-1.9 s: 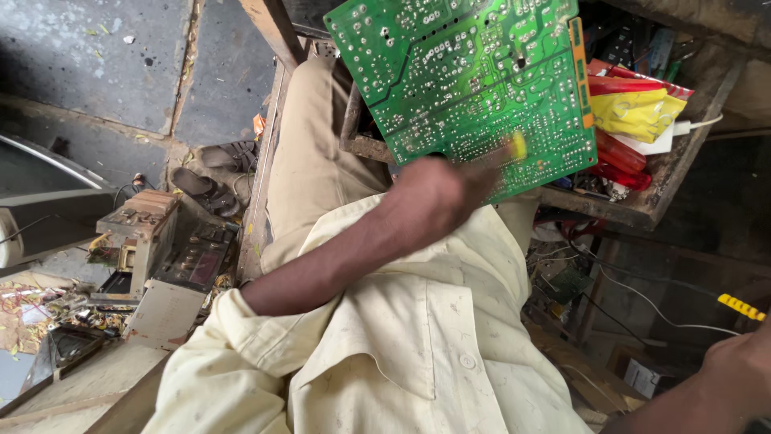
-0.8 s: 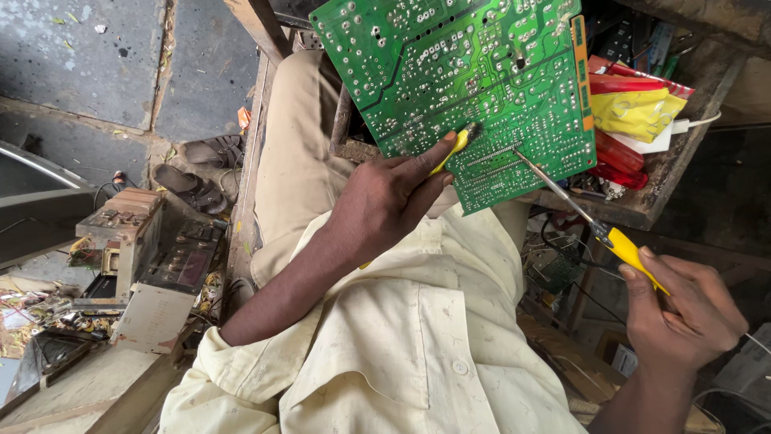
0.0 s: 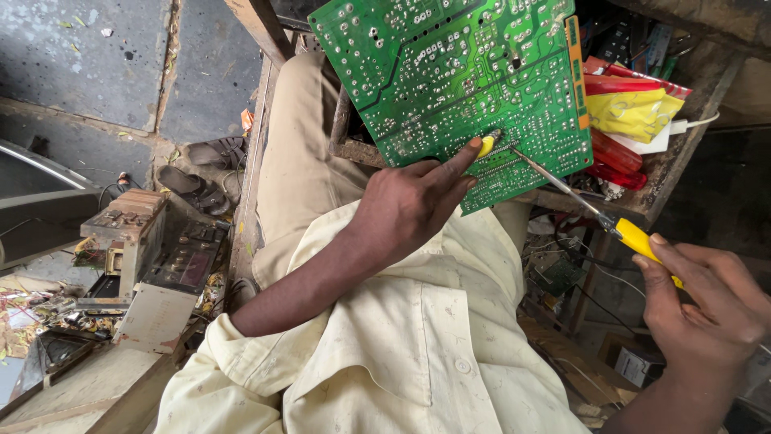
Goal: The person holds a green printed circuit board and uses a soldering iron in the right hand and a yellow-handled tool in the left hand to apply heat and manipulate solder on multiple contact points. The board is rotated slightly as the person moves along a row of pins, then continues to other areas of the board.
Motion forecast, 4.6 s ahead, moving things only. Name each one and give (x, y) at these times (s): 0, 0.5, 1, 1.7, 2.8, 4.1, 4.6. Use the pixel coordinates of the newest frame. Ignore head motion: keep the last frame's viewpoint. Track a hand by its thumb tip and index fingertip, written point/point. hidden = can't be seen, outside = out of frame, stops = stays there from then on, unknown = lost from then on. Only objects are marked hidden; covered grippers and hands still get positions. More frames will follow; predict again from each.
yellow-handled soldering iron: (616, 225) (610, 225) (607, 227) (620, 235) (611, 236) (621, 224) (703, 241)
yellow toothbrush: (463, 169) (477, 161) (488, 163) (454, 211) (414, 168) (490, 163) (502, 219)
left hand: (468, 189)/(475, 137) (483, 185)/(495, 133) (459, 191)/(495, 133) (484, 226)/(464, 228) (426, 177)/(431, 130) (484, 191)/(502, 137) (493, 229)/(482, 230)
right hand: (645, 257)/(660, 243) (638, 253)/(652, 239) (643, 258)/(659, 249) (646, 274)/(662, 261) (634, 269)/(653, 257) (662, 262)/(667, 249) (689, 291)/(710, 277)

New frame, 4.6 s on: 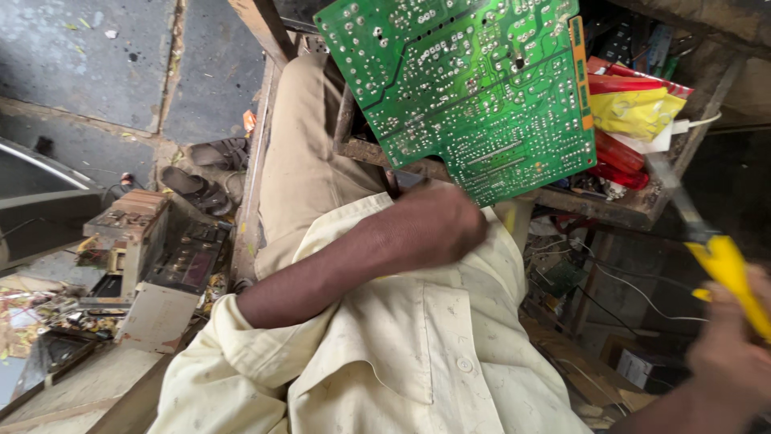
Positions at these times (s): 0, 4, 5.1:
yellow-handled soldering iron: (705, 241) (596, 271) (563, 265)
yellow toothbrush: (504, 219) hidden (373, 25)
left hand: (495, 229)/(484, 230) (434, 14)/outside (416, 57)/outside
right hand: (691, 292)/(713, 277) (590, 316)/(617, 307) (569, 298)/(591, 286)

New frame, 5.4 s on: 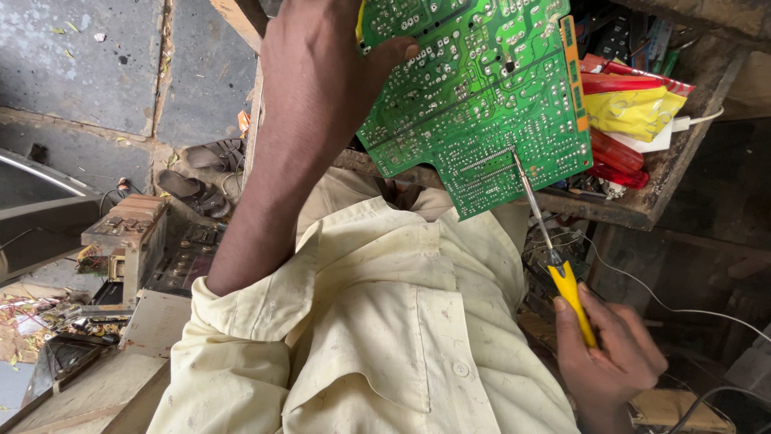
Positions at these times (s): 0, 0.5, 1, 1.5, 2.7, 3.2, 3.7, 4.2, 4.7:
yellow-handled soldering iron: (558, 265) (546, 264) (547, 259) (557, 259) (547, 247) (533, 252) (541, 263) (565, 262) (555, 260)
right hand: (563, 300)/(585, 284) (550, 297)/(568, 280) (552, 291)/(566, 275) (560, 290)/(580, 275) (552, 274)/(561, 257) (536, 282)/(543, 266) (546, 296)/(562, 278) (576, 300)/(596, 287) (563, 296)/(581, 279)

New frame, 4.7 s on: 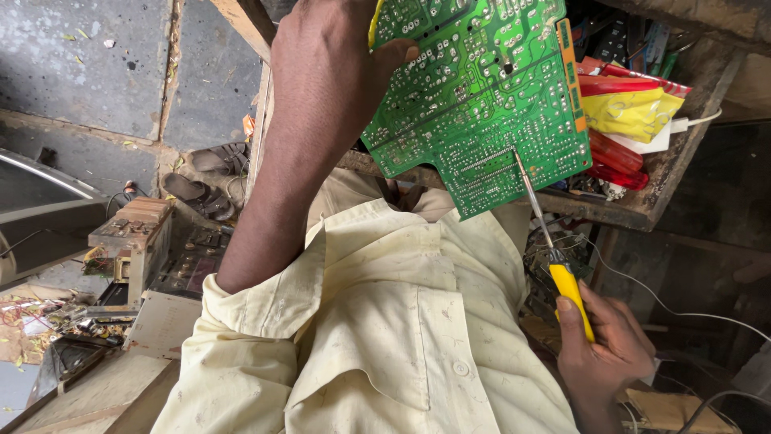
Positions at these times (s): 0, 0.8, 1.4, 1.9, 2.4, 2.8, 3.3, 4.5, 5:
yellow-handled soldering iron: (557, 262) (553, 262) (546, 261) (538, 263) (535, 266) (550, 262) (552, 258) (544, 254) (543, 255)
yellow toothbrush: (375, 24) (372, 26) (372, 26) (373, 27) (374, 26) (380, 10) (429, 148) (486, 150) (487, 149)
left hand: (410, 54)/outside (409, 55)/outside (405, 57)/outside (404, 56)/outside (405, 56)/outside (411, 46)/outside (430, 172)/(427, 112) (469, 182)/(492, 121) (465, 194)/(495, 130)
right hand: (565, 298)/(582, 281) (561, 298)/(578, 284) (552, 294)/(569, 276) (543, 295)/(560, 278) (538, 304)/(561, 287) (553, 299)/(575, 281) (559, 290)/(579, 274) (548, 284)/(568, 267) (548, 284)/(569, 268)

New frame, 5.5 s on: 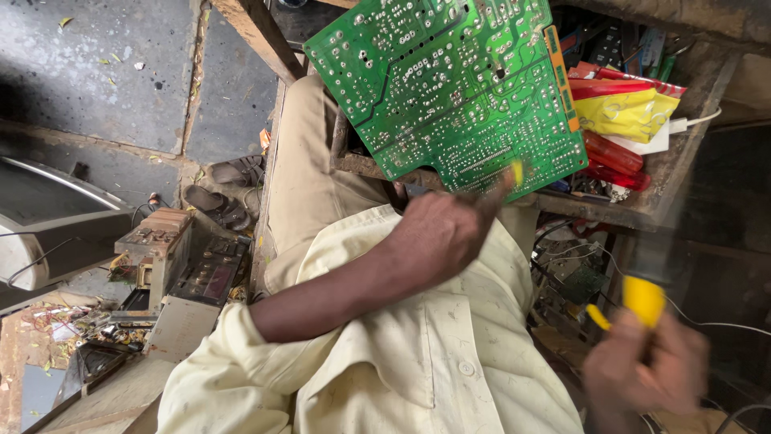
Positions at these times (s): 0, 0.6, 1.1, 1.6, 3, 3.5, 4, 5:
yellow-handled soldering iron: (644, 283) (600, 265) (576, 263) (585, 257) (601, 240) (669, 254) (602, 249) (584, 259)
yellow toothbrush: (492, 195) (462, 215) (432, 180) (432, 179) (489, 169) (488, 167) (440, 178) (415, 109)
left hand: (480, 213)/(510, 159) (491, 214)/(509, 172) (447, 188)/(447, 133) (446, 188)/(442, 130) (470, 209)/(499, 150) (492, 213)/(498, 185) (453, 189)/(456, 133) (432, 124)/(412, 59)
right hand: (623, 303)/(643, 293) (609, 298)/(625, 287) (586, 294)/(606, 280) (599, 287)/(615, 275) (639, 277)/(642, 280) (672, 281)/(687, 275) (617, 275)/(635, 265) (596, 287)/(616, 276)

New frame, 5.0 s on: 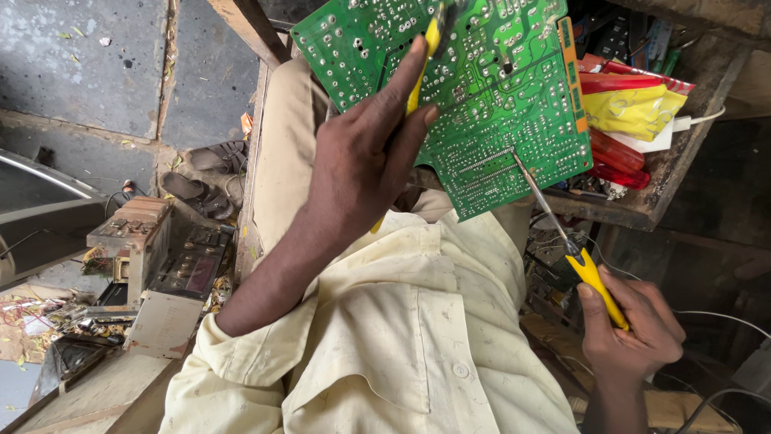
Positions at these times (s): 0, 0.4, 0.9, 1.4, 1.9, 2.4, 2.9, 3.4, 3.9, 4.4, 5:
yellow-handled soldering iron: (576, 253) (575, 255) (561, 258) (560, 262) (542, 262) (536, 262) (536, 259) (531, 262) (529, 257) (538, 258) (543, 255)
yellow toothbrush: (412, 102) (400, 40) (402, 19) (403, 2) (412, 6) (412, 8) (412, 7) (412, 6) (412, 6) (442, 70) (473, 138)
left hand: (429, 118)/(410, 48) (417, 55)/outside outside outside (445, 8)/outside (444, 14)/outside (435, 14)/outside (445, 11)/outside (444, 11)/outside (445, 11)/outside (475, 160)/(479, 102)
right hand: (586, 281)/(606, 270) (584, 282)/(605, 273) (568, 291)/(587, 280) (566, 295)/(587, 282) (547, 293)/(564, 276) (542, 293)/(555, 278) (540, 289)/(555, 273) (534, 293)/(544, 276) (533, 291)/(543, 274) (543, 286)/(557, 269) (549, 285)/(565, 266)

